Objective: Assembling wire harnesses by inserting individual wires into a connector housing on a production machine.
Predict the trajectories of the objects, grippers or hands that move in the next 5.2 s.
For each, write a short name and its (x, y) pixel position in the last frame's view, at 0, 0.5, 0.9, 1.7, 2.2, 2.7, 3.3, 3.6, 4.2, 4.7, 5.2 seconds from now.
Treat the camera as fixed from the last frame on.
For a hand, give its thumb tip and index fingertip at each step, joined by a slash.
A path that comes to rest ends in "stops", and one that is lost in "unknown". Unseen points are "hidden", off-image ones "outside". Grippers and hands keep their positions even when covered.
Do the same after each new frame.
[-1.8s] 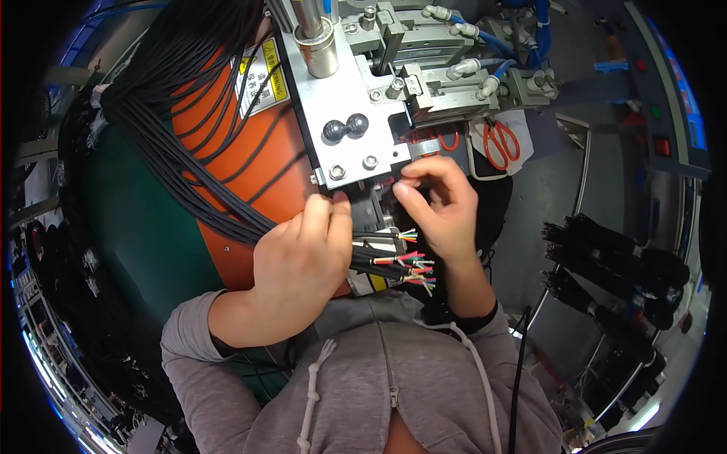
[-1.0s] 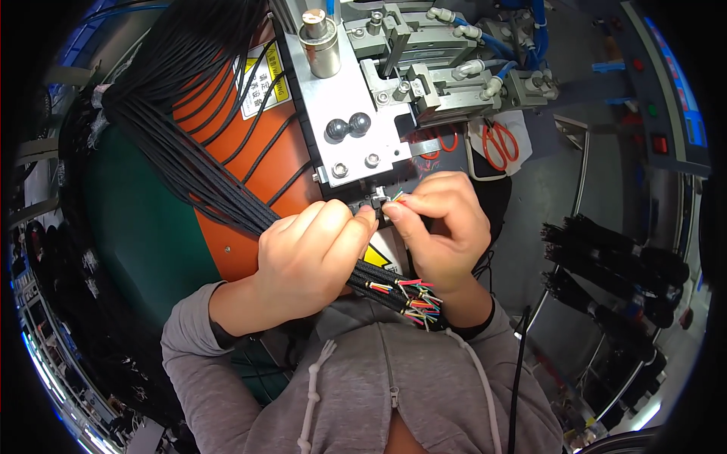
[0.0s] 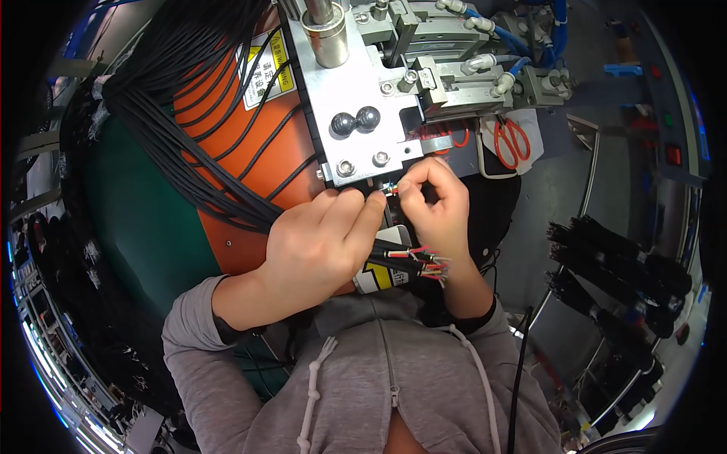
bundle of black cables with colored wire ends: (210, 188) (208, 189) (210, 182) (205, 179) (207, 182) (210, 192) (198, 189) (192, 177) (195, 181) (206, 183) (209, 195)
left hand: (356, 225)/(374, 194) (349, 224)/(360, 202) (358, 232)/(376, 202) (380, 238)/(376, 219) (364, 247)/(384, 211) (355, 232)/(381, 197) (340, 229)/(350, 200) (362, 228)/(378, 199) (371, 229)/(370, 213) (364, 248)/(390, 213) (352, 236)/(377, 198)
right hand: (399, 186)/(405, 186) (400, 185)/(405, 179) (405, 241)/(410, 224) (384, 234)/(403, 219) (409, 220)/(421, 215) (400, 193)/(407, 194) (398, 179)/(407, 179) (408, 231)/(416, 219) (391, 214)/(405, 204) (418, 226)/(427, 222) (401, 192)/(406, 193)

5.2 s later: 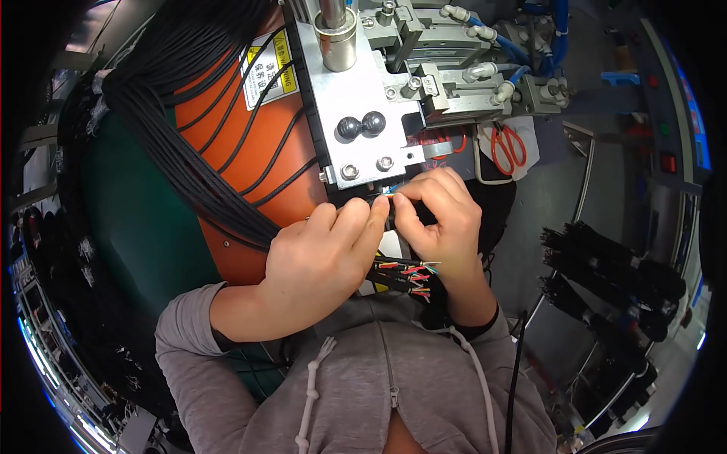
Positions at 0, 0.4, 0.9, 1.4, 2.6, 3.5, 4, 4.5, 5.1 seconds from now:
bundle of black cables with colored wire ends: (208, 193) (207, 185) (205, 183) (201, 181) (209, 175) (208, 183) (203, 176) (200, 171) (199, 170)
left hand: (351, 237)/(378, 199) (353, 224)/(374, 191) (346, 227)/(355, 202) (378, 234)/(381, 212) (367, 228)/(373, 223) (354, 226)/(378, 199) (352, 221)/(362, 201) (366, 237)/(381, 210) (382, 235)/(386, 210)
right hand: (401, 193)/(406, 195) (395, 189)/(398, 189) (413, 239)/(421, 224) (394, 219)/(409, 206) (406, 203)/(418, 206) (400, 188)/(407, 191) (395, 181)/(401, 183) (405, 246)/(412, 227) (394, 228)/(421, 204)

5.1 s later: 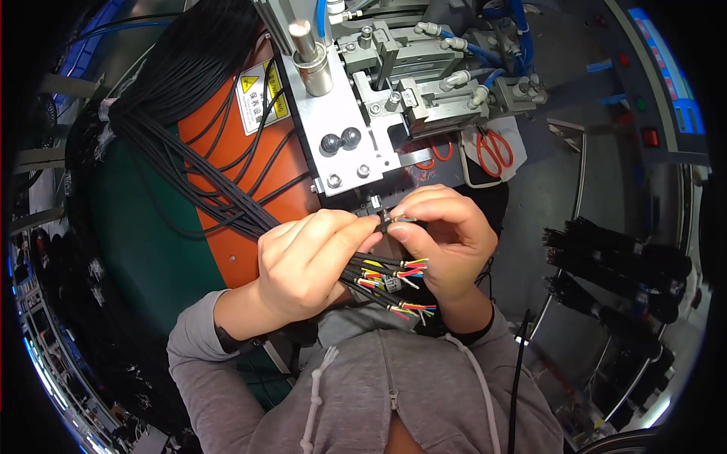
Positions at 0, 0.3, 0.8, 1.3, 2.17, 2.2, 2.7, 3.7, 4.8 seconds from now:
bundle of black cables with colored wire ends: (207, 188) (205, 192) (210, 194) (213, 204) (208, 200) (208, 200) (215, 193) (215, 201) (213, 192)
left hand: (372, 240)/(373, 215) (369, 244)/(364, 224) (355, 240)/(367, 215) (350, 239)/(377, 211) (333, 234)/(340, 213) (332, 234)/(338, 212) (370, 245)/(371, 222) (349, 247)/(374, 210) (353, 231)/(362, 206)
right hand: (382, 232)/(403, 207) (377, 228)/(394, 213) (396, 222)/(407, 209) (391, 199)/(399, 202) (392, 207)/(397, 202) (393, 213)/(397, 207) (392, 224)/(407, 207) (392, 201)/(399, 202) (381, 240)/(391, 228)

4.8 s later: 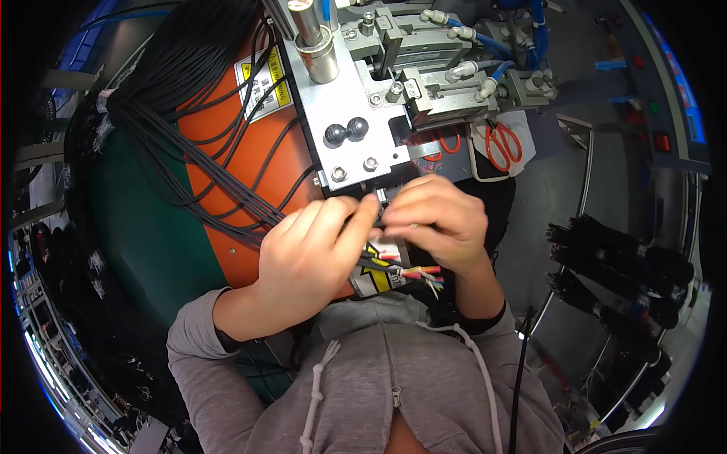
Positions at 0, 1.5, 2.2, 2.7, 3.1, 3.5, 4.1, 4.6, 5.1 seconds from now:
left hand: (357, 226)/(366, 201) (350, 243)/(382, 205) (355, 241)/(378, 201) (353, 228)/(373, 198) (341, 231)/(348, 209) (356, 233)/(373, 205) (367, 228)/(363, 212) (360, 234)/(365, 217) (358, 237)/(373, 203)
right hand: (386, 236)/(397, 223) (398, 196)/(403, 199) (398, 197)/(404, 199) (392, 192)/(397, 191) (391, 185)/(395, 183) (386, 238)/(389, 220) (379, 216)/(398, 199) (394, 218)/(405, 215) (396, 191)/(403, 194)

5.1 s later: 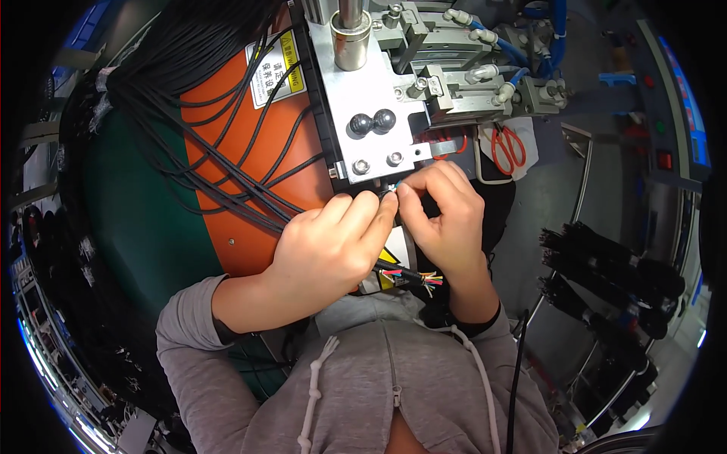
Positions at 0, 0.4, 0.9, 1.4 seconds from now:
bundle of black cables with colored wire ends: (216, 176) (214, 174) (189, 168) (189, 166)
left hand: (365, 232)/(384, 198) (363, 223)/(379, 195) (329, 223)/(340, 200) (367, 239)/(384, 218)
right hand: (406, 187)/(413, 190) (400, 189)/(406, 190) (399, 201)/(406, 191) (398, 229)/(409, 216)

